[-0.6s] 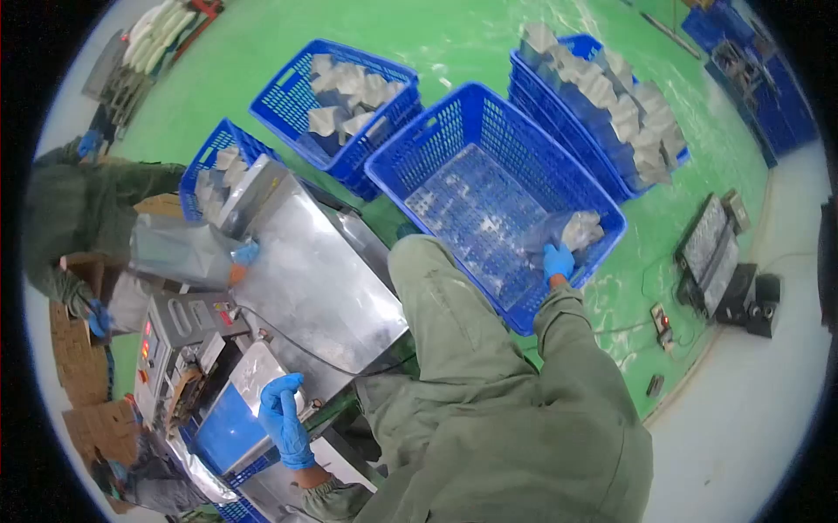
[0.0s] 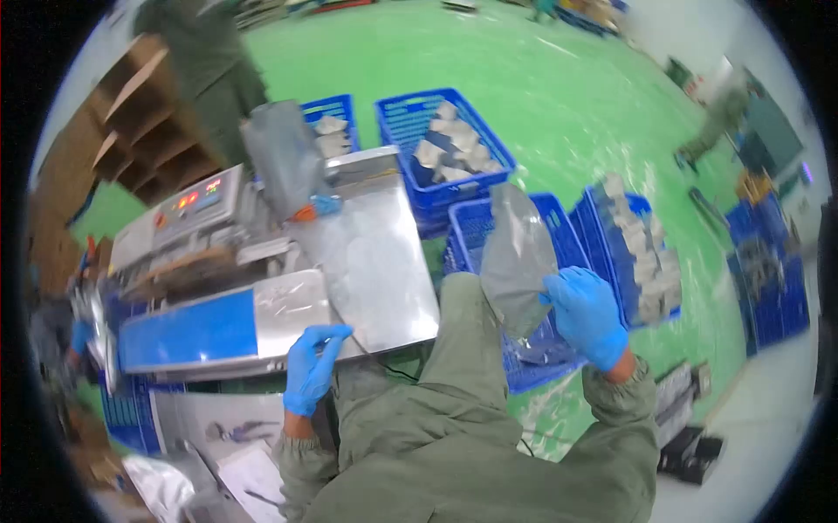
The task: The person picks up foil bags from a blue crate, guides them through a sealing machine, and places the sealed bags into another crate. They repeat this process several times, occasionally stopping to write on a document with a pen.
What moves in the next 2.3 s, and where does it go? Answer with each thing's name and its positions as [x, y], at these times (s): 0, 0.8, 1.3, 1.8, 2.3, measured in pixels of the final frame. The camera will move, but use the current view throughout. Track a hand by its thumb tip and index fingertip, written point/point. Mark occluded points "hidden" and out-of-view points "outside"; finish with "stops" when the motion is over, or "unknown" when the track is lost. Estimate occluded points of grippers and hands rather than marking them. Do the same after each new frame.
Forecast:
silver foil bag: [517, 261] [239, 287] [273, 285] [280, 313] [289, 316]
left hand: [336, 340]/[344, 332] [178, 288]/[185, 281] [206, 258]/[216, 266] [226, 278]/[233, 287] [240, 279]/[245, 293]
right hand: [553, 297]/[551, 291] [297, 277]/[291, 272] [319, 254]/[322, 268] [312, 275]/[321, 289] [335, 279]/[341, 289]

